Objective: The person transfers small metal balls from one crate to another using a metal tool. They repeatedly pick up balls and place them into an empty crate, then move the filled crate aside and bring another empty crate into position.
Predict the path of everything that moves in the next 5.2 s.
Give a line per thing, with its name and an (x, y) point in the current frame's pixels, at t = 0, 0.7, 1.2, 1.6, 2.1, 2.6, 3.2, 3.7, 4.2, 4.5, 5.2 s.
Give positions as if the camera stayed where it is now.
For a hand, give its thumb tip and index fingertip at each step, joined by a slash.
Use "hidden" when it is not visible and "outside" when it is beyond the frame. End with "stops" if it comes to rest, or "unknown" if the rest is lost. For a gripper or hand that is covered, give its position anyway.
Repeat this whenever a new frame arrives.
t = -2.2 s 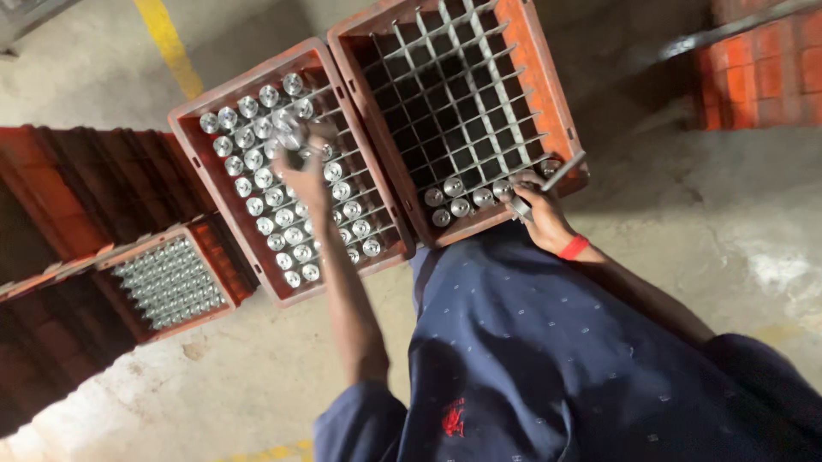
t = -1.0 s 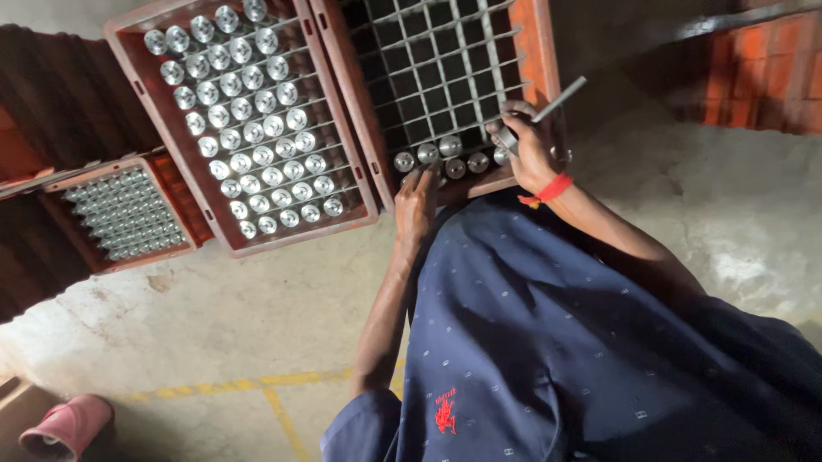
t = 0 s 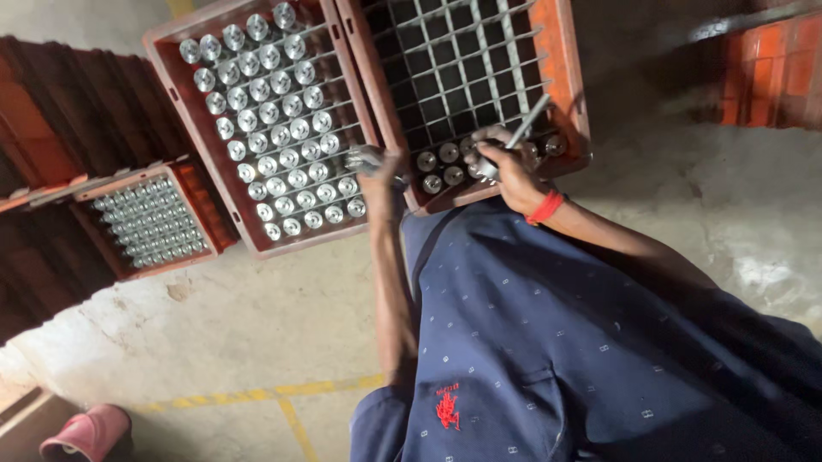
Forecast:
metal gauge tool with rod handle: (509, 145) (542, 117) (563, 135) (531, 143) (490, 133) (544, 121) (579, 136) (543, 148) (513, 129) (547, 128) (641, 103)
shiny metal cylinder: (369, 162) (497, 166) (492, 138) stops
shiny metal cylinder: (347, 187) (347, 187) (347, 187) (343, 203) (439, 177) (505, 167) (519, 129) stops
shiny metal cylinder: (356, 207) (356, 207) (356, 207) (356, 207) (356, 207) (356, 207) (356, 207) (335, 229) (484, 177) (529, 172) (546, 121)
left hand: (390, 158)/(384, 156) (507, 180)/(486, 159) (416, 186)/(407, 174) (359, 196)/(337, 192) (443, 186)/(428, 161) (518, 179)/(498, 154) (395, 195)/(382, 188) (342, 229)/(321, 219) (491, 183)/(477, 164) (542, 178)/(519, 163) (416, 186)/(399, 170)
right hand: (481, 145)/(479, 137) (515, 115)/(511, 108) (536, 128)/(534, 121) (507, 141)/(505, 136) (461, 134)/(460, 127) (520, 114)/(517, 106) (552, 127)/(549, 119) (514, 143)/(510, 137) (484, 128)/(480, 123) (521, 127)/(516, 122) (625, 82)/(606, 93)

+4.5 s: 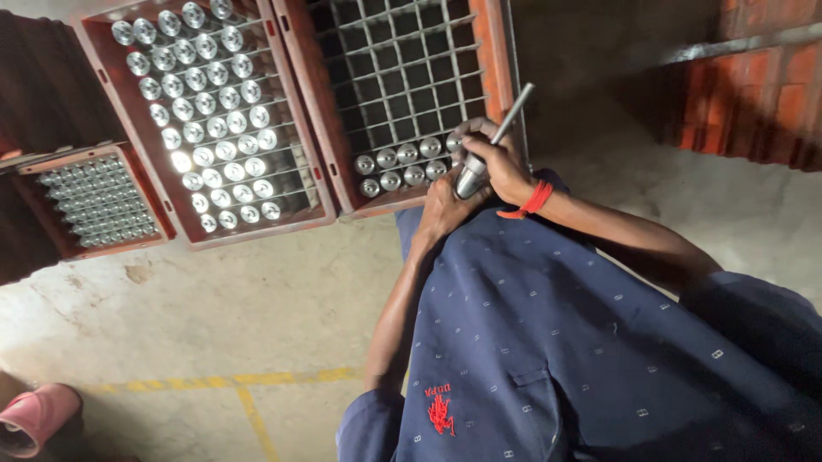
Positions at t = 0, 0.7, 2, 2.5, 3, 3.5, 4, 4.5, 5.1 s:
metal gauge tool with rod handle: (493, 141) (583, 124) (420, 150) (508, 117) (501, 142) (474, 149) (449, 152) (518, 118) (495, 147)
shiny metal cylinder: (467, 184) (483, 135) stops
shiny metal cylinder: (266, 139) (266, 139) (387, 183) (361, 150) (349, 148) stops
shiny metal cylinder: (259, 117) (259, 117) (259, 117) (259, 117) (259, 117) (259, 117) (259, 117) (259, 117) (256, 91)
shiny metal cylinder: (248, 145) (248, 145) (248, 145) (248, 145) (248, 145) (250, 153) (424, 184) (364, 131) (352, 120)
left hand: (486, 190)/(468, 173) (366, 186)/(349, 169) (413, 189)/(401, 167) (385, 166)/(369, 137) (277, 134)/(270, 116) (280, 148)/(267, 138) (441, 193)/(433, 177) (381, 146)/(355, 116) (280, 82)/(247, 67)
right hand: (469, 138)/(464, 132) (570, 102)/(551, 111) (392, 141)/(390, 134) (481, 109)/(481, 103) (477, 134)/(475, 128) (447, 146)/(445, 137) (421, 142)/(417, 136) (491, 107)/(490, 100) (469, 139)/(468, 134)

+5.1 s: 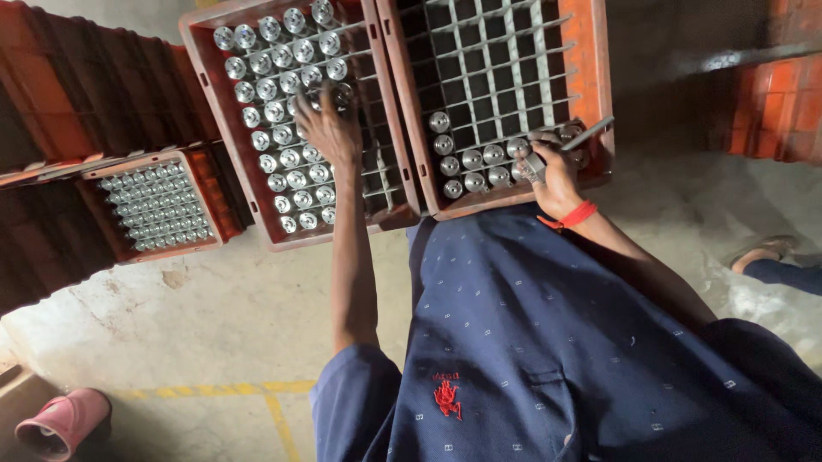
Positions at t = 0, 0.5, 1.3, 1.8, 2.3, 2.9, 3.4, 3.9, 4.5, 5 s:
metal gauge tool with rod handle: (561, 150) (539, 157) (558, 124) (582, 144) (559, 158) (497, 133) (573, 107) (608, 148) (590, 172) (523, 103)
shiny metal cylinder: (340, 95) (346, 139) (492, 171) (467, 138) stops
shiny metal cylinder: (335, 69) (335, 69) (335, 69) (335, 69) (330, 82) (461, 181) (481, 162) (462, 115) stops
shiny metal cylinder: (329, 42) (329, 42) (329, 42) (329, 42) (329, 42) (329, 42) (329, 42) (329, 42) (304, 74) (475, 160)
left hand: (355, 87)/(324, 73) (362, 133)/(346, 132) (503, 184)/(482, 163) (396, 137)/(396, 127) (355, 71)/(327, 56) (479, 185)/(468, 173) (496, 174)/(472, 148) (380, 115)/(370, 87) (337, 77)/(320, 68) (494, 164)/(480, 141)
right hand: (535, 143)/(533, 137) (514, 152)/(513, 145) (529, 120)/(526, 113) (555, 136)/(553, 132) (534, 148)/(534, 143) (469, 134)/(464, 127) (543, 105)/(539, 96) (579, 132)/(575, 125) (560, 152)/(557, 145) (494, 102)/(490, 94)

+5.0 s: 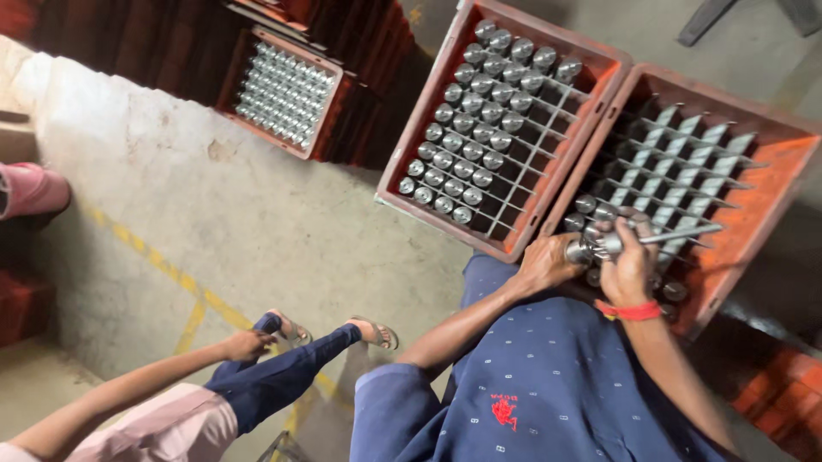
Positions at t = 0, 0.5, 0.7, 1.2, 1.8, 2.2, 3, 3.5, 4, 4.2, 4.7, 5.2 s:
metal gauge tool with rod handle: (642, 240) (639, 276) (641, 280) (699, 295) (657, 350) (637, 378) (632, 287) (705, 310) (661, 322) (638, 295) (599, 265) (634, 289)
shiny metal cylinder: (581, 252) (596, 288) (606, 291) (600, 247) (618, 240) stops
shiny metal cylinder: (569, 68) (569, 68) (569, 68) (569, 68) (569, 68) (560, 69) (592, 295) (630, 250) (637, 250) stops
shiny metal cylinder: (471, 196) (471, 196) (471, 196) (471, 196) (471, 196) (471, 196) (471, 196) (471, 196) (471, 196) (471, 196) (531, 234) (614, 302)
left hand: (580, 266)/(582, 241) (588, 309)/(584, 286) (599, 313)/(598, 294) (557, 272)/(583, 235) (553, 95)/(546, 62) (563, 89)/(553, 53) (594, 313)/(588, 293) (587, 270)/(625, 248) (458, 209)/(446, 189) (464, 205)/(450, 185) (529, 241)/(523, 227) (602, 320)/(596, 291)
right hand: (619, 222)/(621, 214) (615, 257)/(615, 249) (618, 262)/(617, 255) (681, 272)/(684, 265) (646, 321)/(642, 317) (629, 349)/(632, 342) (612, 265)/(610, 259) (687, 287)/(690, 281) (643, 301)/(643, 296) (619, 279)/(620, 274) (582, 247)/(583, 241) (619, 270)/(621, 265)

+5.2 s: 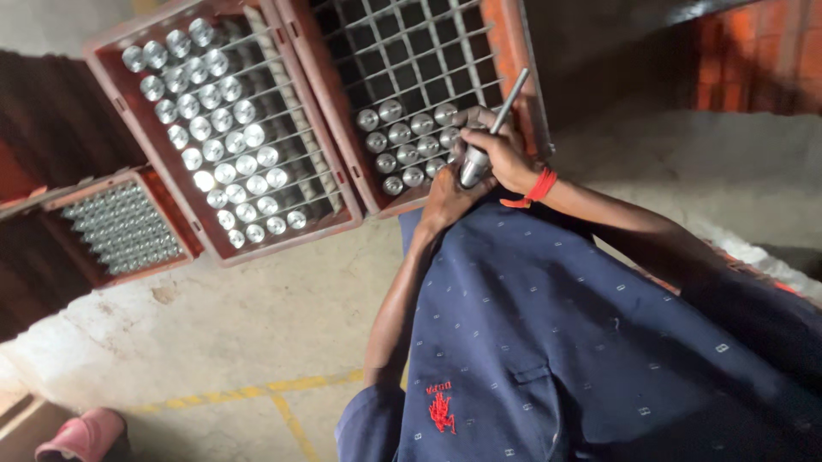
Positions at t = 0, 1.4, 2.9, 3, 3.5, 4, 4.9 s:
metal gauge tool with rod handle: (492, 133) (495, 147) (581, 128) (579, 128) (521, 135) (442, 139) (542, 114)
shiny metal cylinder: (471, 171) (472, 104) stops
shiny metal cylinder: (297, 219) (257, 235) (497, 94) stops
shiny metal cylinder: (276, 177) (276, 177) (276, 177) (276, 177) (258, 203) (385, 178) (409, 107)
left hand: (491, 181)/(473, 159) (272, 229)/(261, 222) (402, 166)/(394, 154) (353, 178)/(338, 169) (292, 193)/(260, 189) (399, 183)/(389, 165) (407, 136)/(410, 102)
right hand: (467, 130)/(465, 123) (469, 145)/(466, 140) (557, 120)/(553, 114) (553, 120)/(549, 114) (494, 132)/(493, 127) (416, 137)/(414, 132) (517, 104)/(516, 97)

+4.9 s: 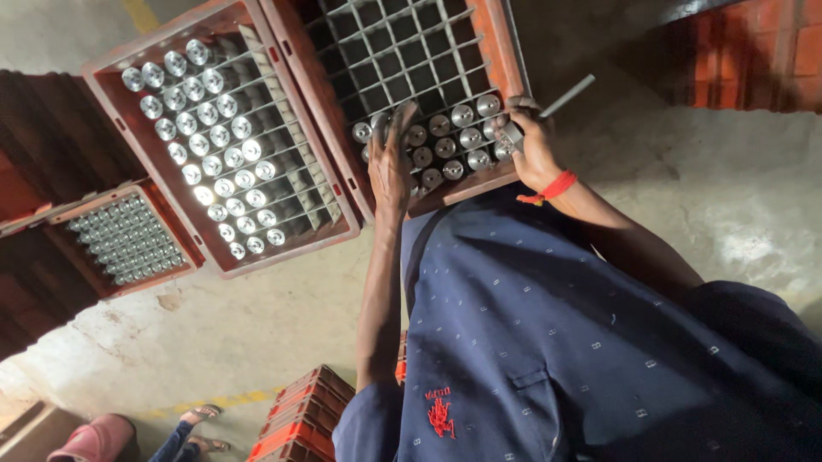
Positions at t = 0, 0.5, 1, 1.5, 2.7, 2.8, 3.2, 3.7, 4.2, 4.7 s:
metal gauge tool with rod handle: (537, 119) (527, 138) (488, 152) (457, 153) (524, 130) (504, 131) (488, 147) (443, 155) (549, 100) (557, 130)
shiny metal cylinder: (265, 169) (268, 171) (237, 211) (432, 195) (430, 103) stops
shiny metal cylinder: (250, 150) (250, 150) (250, 150) (250, 150) (255, 149) (257, 148) (254, 209) (421, 191) (450, 116) (466, 86)
left hand: (403, 145)/(405, 112) (295, 168)/(270, 162) (260, 213)/(247, 190) (453, 199)/(442, 183) (274, 142)/(241, 134) (277, 135)/(246, 127) (264, 210)/(255, 185) (434, 196)/(422, 176) (456, 141)/(446, 105) (359, 179)/(344, 165)
right hand: (511, 110)/(510, 103) (499, 133)/(497, 129) (460, 151)/(458, 144) (429, 151)/(426, 146) (497, 126)/(497, 119) (480, 127)/(478, 121) (461, 146)/(459, 141) (416, 151)/(413, 146) (519, 93)/(518, 85) (526, 120)/(522, 121)

